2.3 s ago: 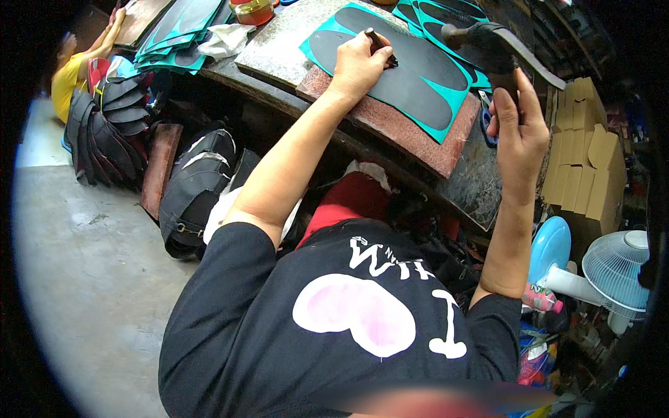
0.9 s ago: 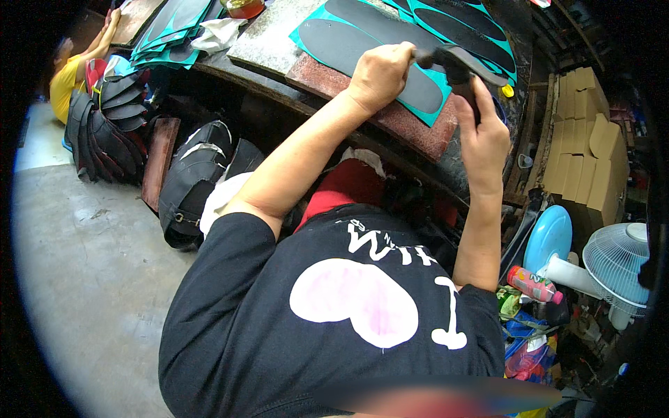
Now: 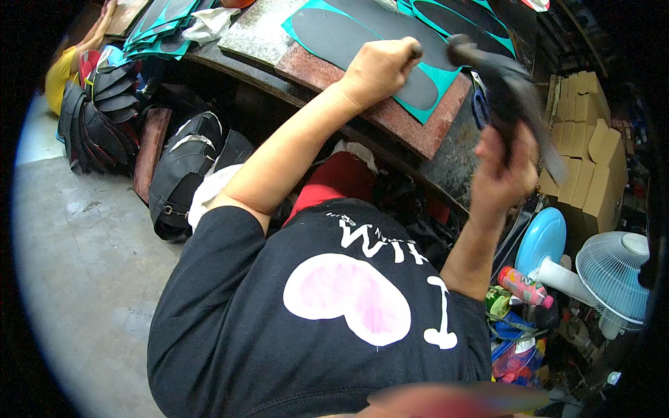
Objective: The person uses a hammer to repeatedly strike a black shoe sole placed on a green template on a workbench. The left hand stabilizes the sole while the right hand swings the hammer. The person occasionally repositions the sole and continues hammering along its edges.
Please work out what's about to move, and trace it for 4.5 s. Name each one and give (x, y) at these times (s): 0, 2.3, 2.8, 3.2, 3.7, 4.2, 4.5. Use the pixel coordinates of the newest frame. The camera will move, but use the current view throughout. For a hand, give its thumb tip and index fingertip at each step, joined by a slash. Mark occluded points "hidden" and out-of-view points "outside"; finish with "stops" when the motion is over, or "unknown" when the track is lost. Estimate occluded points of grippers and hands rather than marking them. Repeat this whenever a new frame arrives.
claw hammer with black-wrapped neck: (504, 92) (516, 73) (529, 79) (497, 78) (487, 86) (527, 47) (471, 61)
dark metal hole punch: (415, 53) (400, 39) (393, 37) (394, 39) (378, 25) (373, 30) (375, 32)
left hand: (417, 61)/(416, 50) (404, 46)/(398, 39) (403, 46)/(400, 41) (404, 44)/(402, 41) (393, 30)/(387, 27) (385, 35)/(381, 31) (388, 35)/(385, 30)
right hand: (484, 125)/(506, 106) (486, 105)/(504, 84) (504, 116)/(519, 96) (491, 108)/(504, 92) (480, 109)/(492, 99) (497, 88)/(519, 61) (471, 84)/(484, 71)

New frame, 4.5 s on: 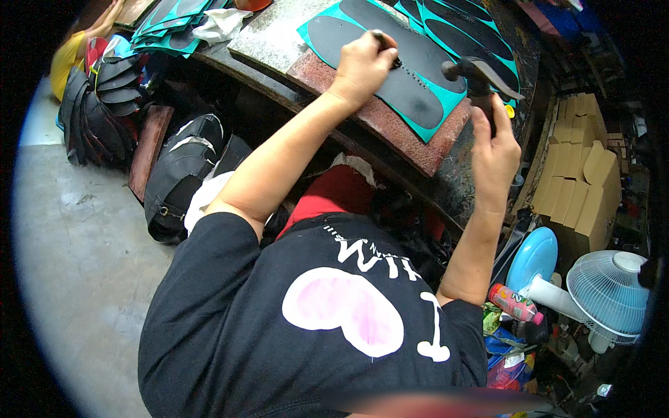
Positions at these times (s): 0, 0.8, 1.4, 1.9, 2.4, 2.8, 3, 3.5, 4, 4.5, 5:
claw hammer with black-wrapped neck: (479, 85) (527, 98) (492, 100) (486, 88) (491, 94) (473, 94) (510, 94) (482, 105) (461, 88) (572, 123) (475, 96)
dark metal hole punch: (386, 48) (405, 56) (426, 72) (385, 47) (386, 48) (403, 55) (397, 56) (379, 41) (414, 67) (392, 54) (421, 70)
left hand: (399, 52)/(396, 47) (414, 67)/(412, 58) (425, 79)/(423, 71) (396, 52)/(390, 49) (401, 53)/(396, 48) (411, 66)/(405, 54) (406, 61)/(402, 55) (397, 48)/(393, 45) (413, 69)/(408, 59) (403, 60)/(402, 58) (420, 81)/(416, 69)
right hand: (477, 107)/(490, 95) (497, 127)/(516, 107) (480, 132)/(500, 115) (484, 120)/(501, 100) (486, 121)/(501, 107) (467, 116)/(480, 105) (498, 130)/(513, 113) (474, 126)/(490, 114) (465, 116)/(485, 98) (535, 151)/(562, 125) (476, 129)/(495, 113)

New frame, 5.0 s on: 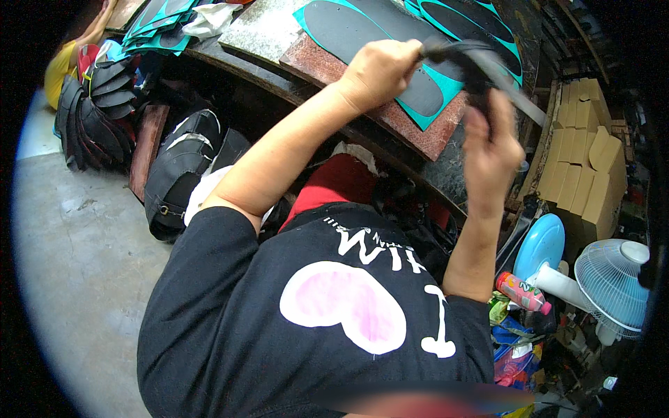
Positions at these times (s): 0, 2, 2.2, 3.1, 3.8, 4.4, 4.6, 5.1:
claw hammer with black-wrapped neck: (477, 77) (472, 119) (471, 119) (520, 134) (469, 125) (454, 30) outside (463, 4)
dark metal hole punch: (419, 53) outside outside (307, 60) outside (361, 3) stops
green sheet with two black soles: (163, 9) (163, 9) (163, 9) (380, 58) (382, 74) (383, 81) stops
left hand: (418, 65)/(414, 52) outside outside (306, 78)/(306, 68) outside (372, 5)/(367, 4) (378, 7)/(372, 5) (372, 4)/(369, 2)
right hand: (479, 112)/(498, 95) (472, 143)/(481, 127) (470, 143)/(477, 132) (510, 161)/(522, 144) (475, 146)/(468, 140) (456, 47)/(466, 34) (469, 22)/(482, 2) (469, 30)/(480, 12)

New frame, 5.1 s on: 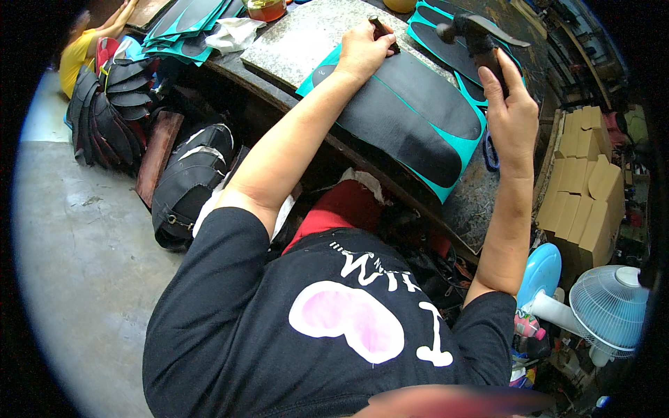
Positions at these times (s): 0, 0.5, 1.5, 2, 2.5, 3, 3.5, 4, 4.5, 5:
claw hammer with black-wrapped neck: (480, 44) (498, 36) (499, 58) (509, 67) (512, 69) (480, 90) (488, 85) (544, 63) (490, 92) (522, 28)
dark metal hole punch: (383, 33) (395, 39) (402, 41) (409, 43) (413, 46) (380, 26) (410, 42) (423, 48) (384, 10) (391, 35)
left hand: (391, 35)/(389, 33) (404, 43)/(400, 38) (412, 45)/(408, 43) (418, 50)/(416, 46) (421, 51)/(418, 47) (392, 28)/(389, 26) (418, 49)/(413, 44) (433, 61)/(428, 53) (393, 14)/(395, 17) (401, 41)/(396, 36)
right hand: (483, 71)/(494, 52) (493, 73)/(510, 52) (498, 88)/(514, 69) (505, 98)/(519, 77) (510, 97)/(525, 78) (482, 108)/(492, 91) (491, 108)/(501, 88) (535, 101)/(550, 80) (493, 115)/(503, 97) (509, 75)/(523, 48)

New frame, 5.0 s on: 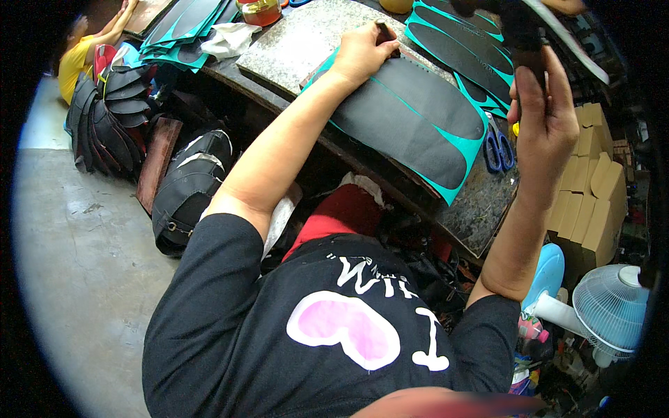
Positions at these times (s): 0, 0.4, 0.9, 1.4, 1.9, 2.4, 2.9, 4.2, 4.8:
claw hammer with black-wrapped neck: (521, 26) (491, 59) (493, 65) (494, 67) (512, 68) (488, 83) (511, 37) (492, 73) (485, 85)
dark metal hole punch: (388, 37) (391, 38) (396, 40) (402, 42) (411, 43) (381, 16) (403, 38) (405, 39) (382, 24)
left hand: (398, 43)/(393, 38) (399, 40)/(396, 39) (407, 43)/(403, 40) (417, 47)/(413, 43) (421, 50)/(420, 49) (396, 19)/(394, 19) (410, 48)/(405, 39) (423, 49)/(420, 44) (391, 32)/(386, 30)
right hand: (509, 75)/(522, 46) (494, 86)/(507, 66) (493, 89)/(508, 70) (494, 90)/(506, 71) (511, 98)/(523, 78) (489, 105)/(502, 88) (491, 74)/(508, 54) (489, 89)/(503, 74) (487, 105)/(497, 88)

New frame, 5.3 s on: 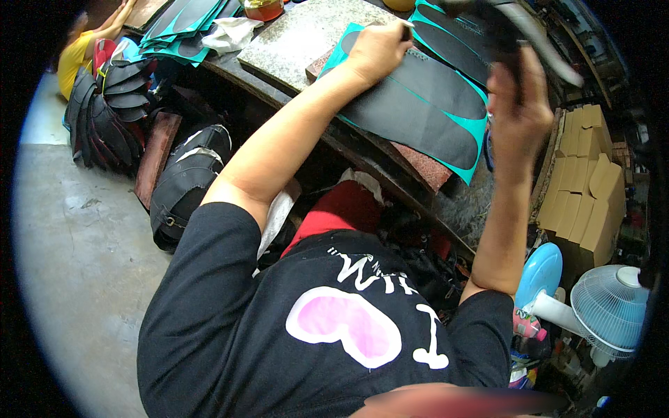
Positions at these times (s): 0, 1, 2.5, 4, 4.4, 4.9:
claw hammer with black-wrapped neck: (502, 33) (539, 41) (468, 55) (533, 250) (532, 248) (497, 147)
dark metal hole punch: (406, 32) (411, 35) (425, 41) (533, 117) (532, 113) (393, 68)
left hand: (408, 42)/(407, 35) (420, 47)/(415, 40) (423, 47)/(416, 41) (528, 127)/(530, 118) (528, 124)/(530, 114) (404, 74)/(401, 70)
right hand: (487, 65)/(502, 43) (515, 75)/(534, 55) (473, 71)/(488, 56) (525, 264)/(536, 256) (523, 262)/(533, 254) (495, 177)/(503, 156)

